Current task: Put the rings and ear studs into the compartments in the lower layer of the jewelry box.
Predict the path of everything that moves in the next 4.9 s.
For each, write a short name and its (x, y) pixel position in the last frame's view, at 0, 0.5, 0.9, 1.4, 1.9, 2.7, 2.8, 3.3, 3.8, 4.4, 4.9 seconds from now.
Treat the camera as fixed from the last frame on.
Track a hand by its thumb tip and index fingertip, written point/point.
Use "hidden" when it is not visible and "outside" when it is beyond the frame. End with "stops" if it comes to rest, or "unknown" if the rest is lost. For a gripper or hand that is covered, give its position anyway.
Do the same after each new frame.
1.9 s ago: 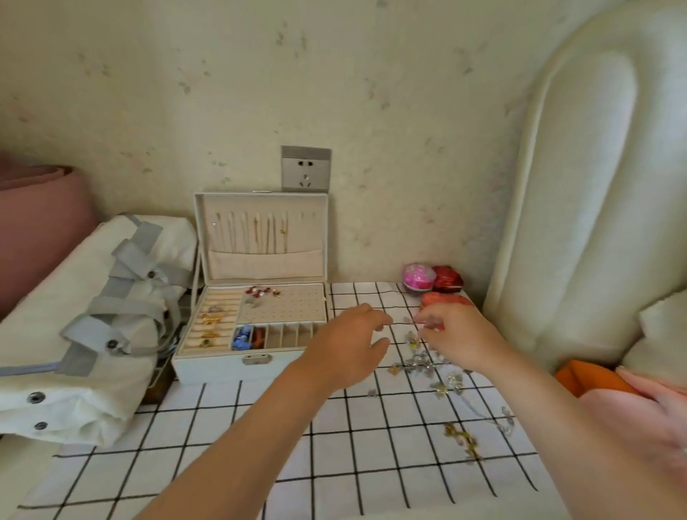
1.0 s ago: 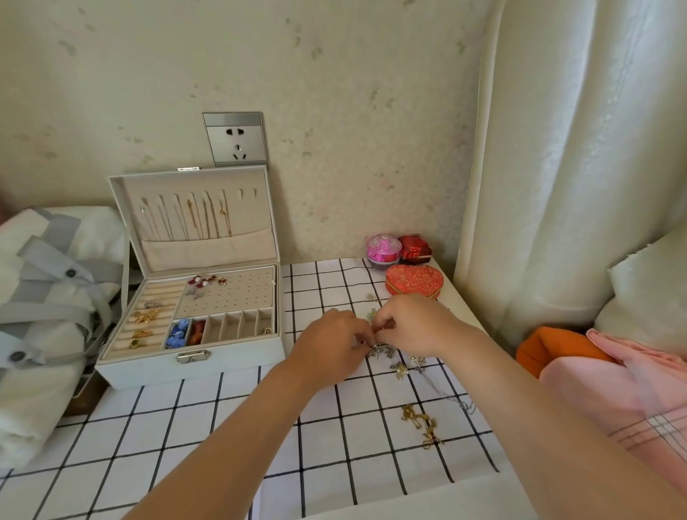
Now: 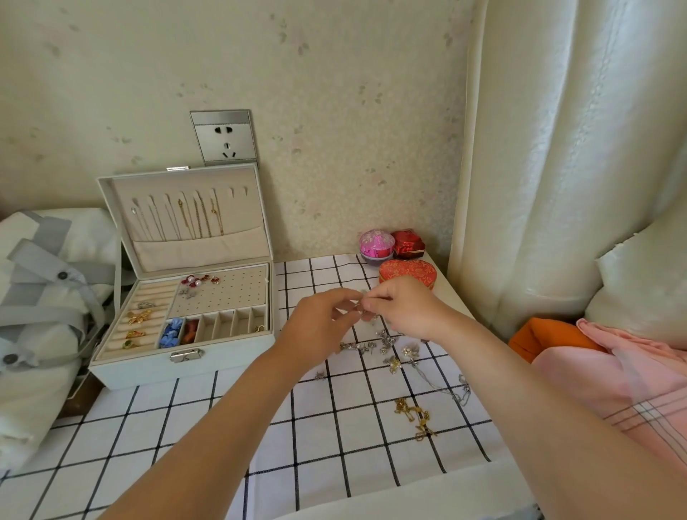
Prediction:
silver ring: (356, 307) (337, 314) (318, 309) (181, 304) (139, 286) (107, 282) (124, 281) (141, 294) (149, 308) hidden hidden
silver ear stud: (347, 346) (349, 346) (336, 311) (224, 285) (200, 302) hidden hidden hidden hidden (197, 303) (189, 295)
left hand: (357, 311)/(365, 297) (333, 308)/(339, 310) (314, 304)/(321, 304) (177, 302)/(184, 303) (138, 284)/(139, 285) (102, 285)/(103, 281) (110, 298)/(112, 283) (126, 312)/(134, 309) (135, 311)/(139, 305) (151, 312)/(156, 298) (151, 300)/(162, 280)
right hand: (364, 301)/(359, 315) (351, 344)/(347, 342) (338, 305)/(336, 310) (228, 285)/(225, 293) (200, 295)/(198, 301) (113, 277)/(109, 277) (127, 275)/(121, 278) (142, 288)/(141, 289) (158, 291)/(145, 298) (196, 296)/(193, 292) (192, 292)/(182, 296)

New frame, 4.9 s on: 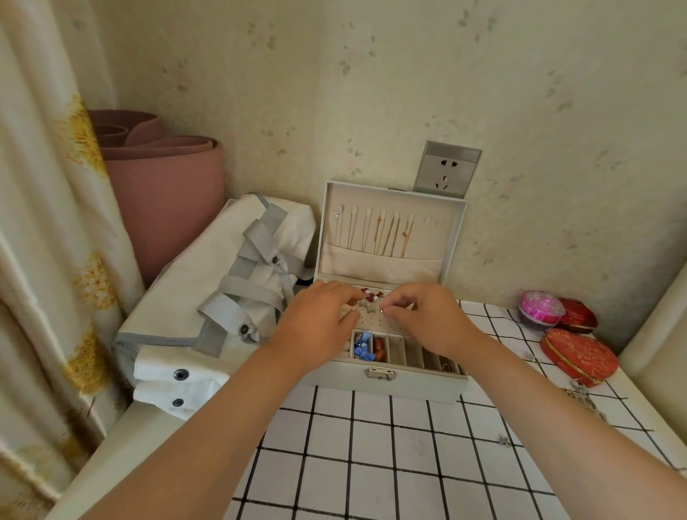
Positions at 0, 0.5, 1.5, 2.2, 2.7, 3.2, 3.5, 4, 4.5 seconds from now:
silver ear stud: (381, 311) (367, 297) (360, 314) (363, 311) (360, 317) (360, 314) (363, 317) stops
left hand: (358, 308)/(366, 290) (364, 295)/(367, 294) (356, 320)/(359, 313) (355, 318)/(359, 311) (356, 318)/(359, 312) (358, 319)/(361, 311) (359, 321)/(363, 308) (478, 368)/(488, 351) (522, 414)/(537, 407)
right hand: (385, 309)/(377, 310) (360, 304)/(361, 288) (367, 312)/(365, 317) (374, 316)/(372, 319) (368, 314)/(362, 320) (362, 313)/(363, 318) (366, 316)/(368, 316) (532, 370)/(527, 367) (593, 433)/(570, 428)

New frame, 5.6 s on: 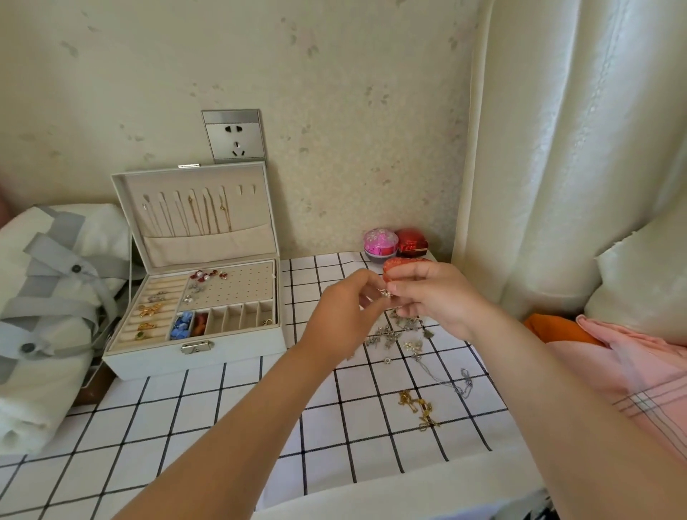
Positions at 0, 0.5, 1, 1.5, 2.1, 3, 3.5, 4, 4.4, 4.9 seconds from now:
gold pearl ear stud: (384, 292) (381, 318) (370, 316) (271, 282) (208, 284) (174, 278) (176, 278) (181, 267) (202, 250) (250, 258)
gold pearl ear stud: hidden (399, 338) (377, 314) (271, 281) (201, 281) (220, 263) (216, 273) (224, 272) stops
left hand: (390, 299)/(389, 290) (386, 321)/(382, 319) (368, 314)/(373, 315) (271, 280)/(271, 280) (208, 283)/(212, 288) (160, 277)/(175, 268) (170, 280)/(173, 272) (175, 268)/(173, 261) (195, 248)/(194, 243) (223, 275)/(239, 265)
right hand: (387, 289)/(385, 276) (398, 343)/(394, 338) (380, 310)/(380, 313) (274, 274)/(275, 278) (206, 280)/(214, 285) (227, 261)/(227, 259) (227, 265)/(222, 267) (188, 252)/(187, 253) (200, 256)/(203, 250) (249, 259)/(246, 256)

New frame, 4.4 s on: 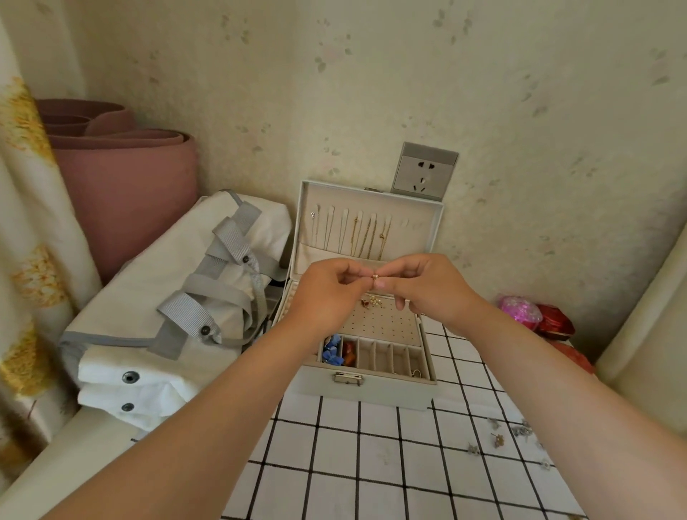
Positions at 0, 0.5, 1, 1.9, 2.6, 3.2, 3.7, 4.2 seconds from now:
gold pearl ear stud: (375, 278) (393, 293) (380, 299) (375, 303) (381, 304) stops
left hand: (374, 276)/(378, 271) (375, 306)/(385, 298) (364, 305)/(378, 295) (380, 309)/(392, 284) (506, 359)/(515, 341) (493, 383)/(500, 379) (495, 382)/(499, 382) (491, 385)/(488, 381)
right hand: (375, 284)/(375, 278) (394, 294)/(392, 290) (384, 299)/(381, 296) (385, 304)/(385, 295) (534, 377)/(520, 364) (525, 394)/(518, 394) (521, 395)/(511, 392) (515, 396)/(499, 389)

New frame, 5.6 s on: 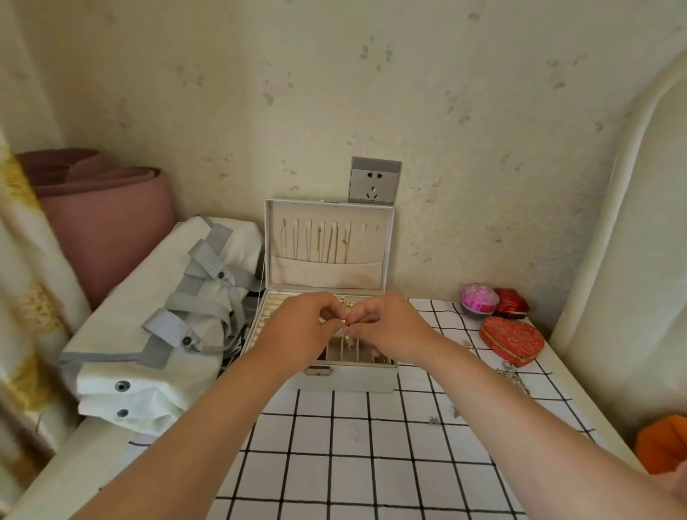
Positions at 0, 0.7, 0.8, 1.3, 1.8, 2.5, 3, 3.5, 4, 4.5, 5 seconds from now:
yellow flower earring: (348, 331) (346, 331) (344, 332) (351, 348) hidden hidden hidden hidden hidden hidden hidden
gold and crystal earring: hidden hidden hidden hidden hidden hidden (484, 375) (487, 379) (470, 375) (474, 359) (455, 353)
gold and crystal earring: hidden hidden hidden hidden hidden hidden hidden hidden hidden (498, 379) (463, 375)
left hand: (339, 320)/(348, 317) (349, 321)/(351, 319) (347, 320)/(349, 320) (353, 360)/(354, 331) (371, 356)/(370, 333) (479, 361)/(490, 347) (471, 361)/(482, 359) (487, 374)/(491, 371) (482, 378)/(489, 375) (474, 358)/(471, 355) (452, 351)/(456, 349)
right hand: (349, 329)/(344, 327) (347, 334)/(344, 322) (345, 332)/(343, 326) (357, 343)/(351, 346) (390, 347)/(381, 343) (523, 368)/(508, 357) (516, 378)/(499, 374) (508, 378)/(496, 376) (515, 386)/(497, 378) (503, 367)/(490, 367) (463, 373)/(457, 371)

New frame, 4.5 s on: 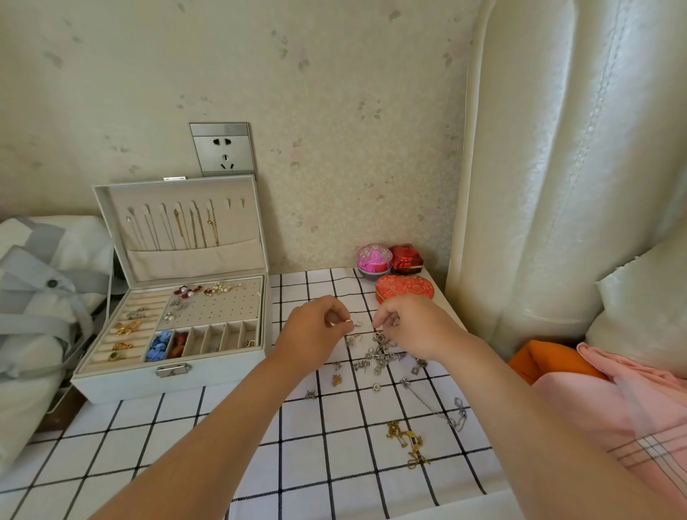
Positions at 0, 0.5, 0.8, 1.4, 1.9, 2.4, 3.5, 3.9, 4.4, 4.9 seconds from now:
gold and crystal earring: (352, 324) (335, 321) (323, 313) (214, 313) (237, 331) (231, 342) stops
gold and crystal earring: (381, 339) (348, 342) (329, 322) (245, 310) (250, 313) (248, 312) (230, 315) (239, 335) (238, 340) (237, 345)
left hand: (353, 323)/(349, 320) (332, 320)/(337, 316) (319, 307)/(326, 303) (211, 311)/(216, 308) (234, 329)/(238, 326) (210, 329)/(234, 339) (200, 322)/(222, 309) (216, 339)/(229, 325) (254, 319)/(262, 299) (349, 323)/(365, 308)
right hand: (387, 325)/(371, 328) (348, 339)/(342, 339) (326, 324)/(324, 321) (241, 306)/(238, 304) (246, 309)/(242, 308) (243, 308)/(237, 307) (224, 312)/(218, 312) (227, 327)/(229, 335) (332, 309)/(323, 308) (385, 321)/(370, 317)

